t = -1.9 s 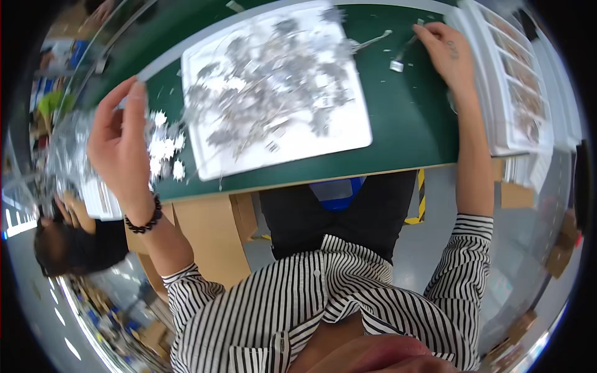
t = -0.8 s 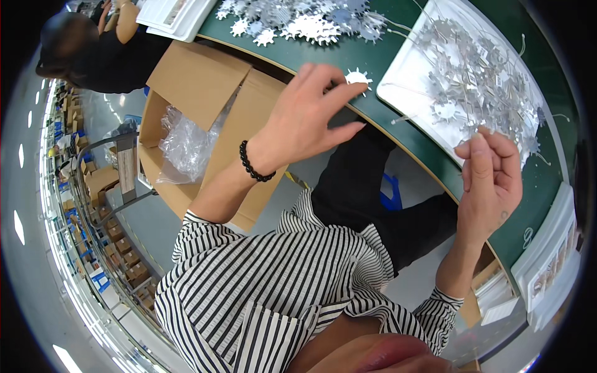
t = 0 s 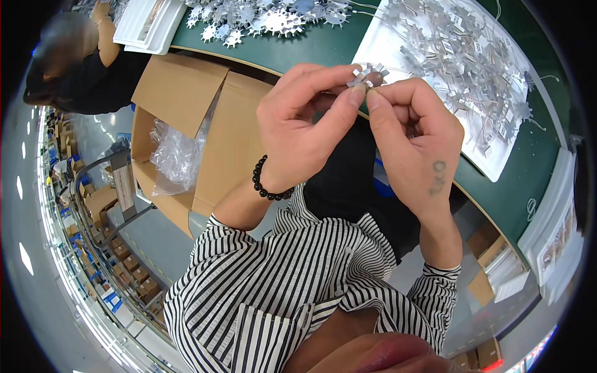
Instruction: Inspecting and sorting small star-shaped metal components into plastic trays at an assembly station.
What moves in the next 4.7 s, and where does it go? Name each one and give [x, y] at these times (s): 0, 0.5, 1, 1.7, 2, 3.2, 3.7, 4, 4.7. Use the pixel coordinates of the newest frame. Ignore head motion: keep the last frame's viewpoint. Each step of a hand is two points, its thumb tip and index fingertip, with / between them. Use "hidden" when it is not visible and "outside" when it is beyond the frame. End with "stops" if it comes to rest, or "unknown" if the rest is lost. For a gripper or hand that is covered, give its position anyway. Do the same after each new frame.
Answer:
silver star-shaped metal piece: [369, 76] [386, 92] [409, 100] [440, 134] [469, 97] hidden hidden hidden hidden
thin cord with square tag: [369, 90] [383, 102] [405, 113] [436, 128] [447, 128] hidden hidden hidden hidden
left hand: [358, 98]/[358, 73] [361, 109]/[376, 86] [381, 121]/[390, 101] [418, 127]/[426, 113] [434, 90]/[434, 85] outside [548, 278]/[555, 279] [550, 265]/[557, 260] [269, 9]/outside
right hand: [373, 105]/[373, 107] [384, 111]/[382, 113] [412, 124]/[408, 130] [441, 135]/[437, 121] [431, 139]/[431, 111] [553, 177]/[568, 158] [546, 280]/[550, 275] [542, 275]/[548, 272] [537, 266]/[537, 258]

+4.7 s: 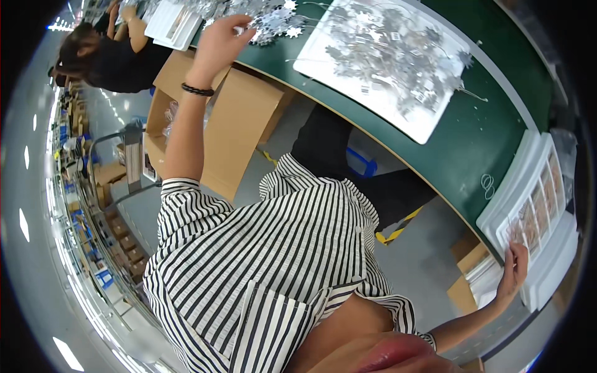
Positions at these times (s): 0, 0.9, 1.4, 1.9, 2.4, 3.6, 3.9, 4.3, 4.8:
silver star-shaped metal piece: hidden [295, 21] [291, 3] [336, 27] [345, 35] [355, 67] [384, 77] hidden hidden
thin cord with square tag: hidden hidden [419, 140] [350, 54] [355, 55] [371, 89] [384, 85] [357, 50] hidden
left hand: [251, 29]/[248, 18] [298, 24]/[303, 13] [287, 10]/[290, 4] [338, 42]/[339, 13] [347, 50]/[351, 21] [348, 62]/[351, 60] [372, 75]/[375, 68] [289, 2]/outside [245, 50]/[243, 48]
right hand: [508, 253]/[509, 246] [573, 213]/[574, 196] [444, 103]/[443, 95] [354, 58]/[359, 61] [357, 60]/[362, 66] [375, 76]/[370, 74] [395, 80]/[401, 65] [355, 66]/[358, 45] [322, 40]/[309, 19]

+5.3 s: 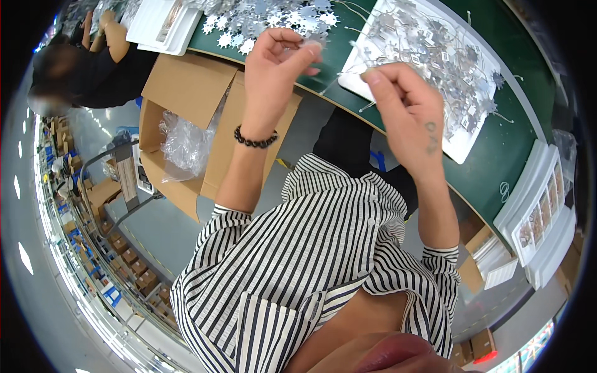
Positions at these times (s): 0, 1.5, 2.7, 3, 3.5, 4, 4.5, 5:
silver star-shaped metal piece: [312, 47] [412, 125] hidden hidden hidden hidden hidden hidden
thin cord with square tag: [362, 75] [417, 130] hidden hidden hidden hidden hidden hidden
bunch of cords with square tags: hidden hidden [528, 221] [529, 216] [542, 225] [554, 226] [538, 160] [489, 148]
left hand: [316, 52]/[304, 34] [407, 106]/[412, 96] [427, 68]/[424, 60] [405, 67]/[401, 58] [398, 60]/[396, 51] [407, 73]/[407, 63] [508, 162]/[509, 152] [473, 109]/[474, 111]
right hand: [373, 80]/[369, 85] [403, 134]/[404, 130] [527, 230]/[536, 221] [527, 225]/[532, 221] [558, 234]/[559, 230] [571, 243]/[574, 239] unknown

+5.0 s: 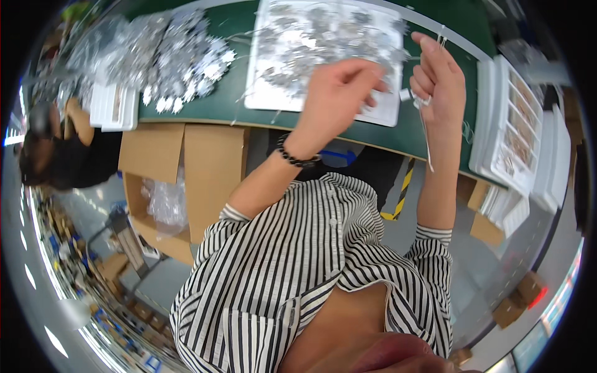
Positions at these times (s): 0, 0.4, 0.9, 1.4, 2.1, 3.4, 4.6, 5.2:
bunch of cords with square tags: [420, 101] [401, 96] [373, 110] [315, 107] [328, 116] [372, 121] [360, 120] [342, 112]
silver star-shaped metal piece: hidden hidden [221, 65] [275, 57] [277, 59] [357, 79] hidden hidden
silver star-shaped metal piece: hidden hidden hidden hidden hidden hidden [230, 45] [280, 46]
left hand: [372, 71]/[380, 72] [283, 51]/[279, 45] [217, 72]/[215, 57] [275, 60]/[262, 34] [279, 69]/[270, 36] [351, 77]/[359, 45] [230, 47]/[227, 31] [286, 58]/[275, 35]
right hand: [438, 49]/[430, 45] [402, 37]/[392, 31] [373, 51]/[363, 45] [286, 78]/[288, 81] [300, 86]/[301, 94] [363, 89]/[359, 81] [339, 41]/[334, 42] [309, 52]/[308, 55]

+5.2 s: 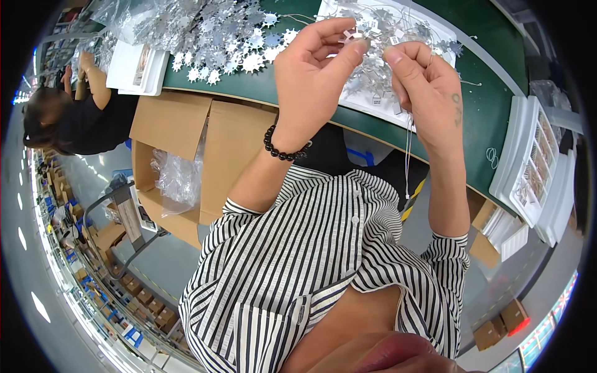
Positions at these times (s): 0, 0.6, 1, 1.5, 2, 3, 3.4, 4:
bunch of cords with square tags: [409, 121] [407, 137] [400, 143] [393, 149] [387, 144] [441, 78] hidden hidden
silver star-shaped metal piece: [356, 39] [362, 48] [364, 52] [357, 54] [365, 67] hidden hidden hidden
left hand: [362, 53]/[352, 27] [363, 57]/[365, 30] [360, 63]/[369, 37] [357, 69]/[365, 40] [362, 70]/[367, 45] outside [420, 31]/[414, 29] [342, 7]/[336, 6]
right hand: [390, 55]/[383, 57] [387, 69]/[383, 78] [381, 71]/[378, 75] [380, 70]/[377, 72] [379, 72]/[376, 70] [462, 67]/[451, 61] [424, 38]/[422, 32] [424, 37]/[422, 41]

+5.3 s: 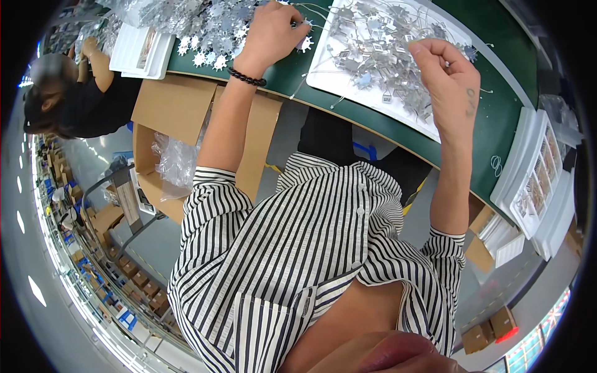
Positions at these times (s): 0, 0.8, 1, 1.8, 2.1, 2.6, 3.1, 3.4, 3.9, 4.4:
silver star-shaped metal piece: [300, 25] [359, 21] [362, 23] [388, 42] hidden hidden hidden hidden hidden hidden
left hand: [306, 22]/[298, 14] [362, 36]/[349, 10] [366, 36]/[355, 11] [385, 51]/[388, 31] [425, 15]/[422, 12] [458, 44]/[460, 41] [452, 104]/[453, 86] [444, 89]/[441, 84] [297, 50]/[291, 34] [301, 54]/[302, 39]
right hand: [417, 51]/[415, 48] [391, 50]/[393, 52] [394, 51]/[396, 53] [399, 54]/[393, 59] [437, 46]/[429, 47] [453, 37]/[444, 28] [501, 75]/[489, 61] [460, 49]/[446, 35] [420, 54]/[411, 48] [386, 65]/[380, 61]

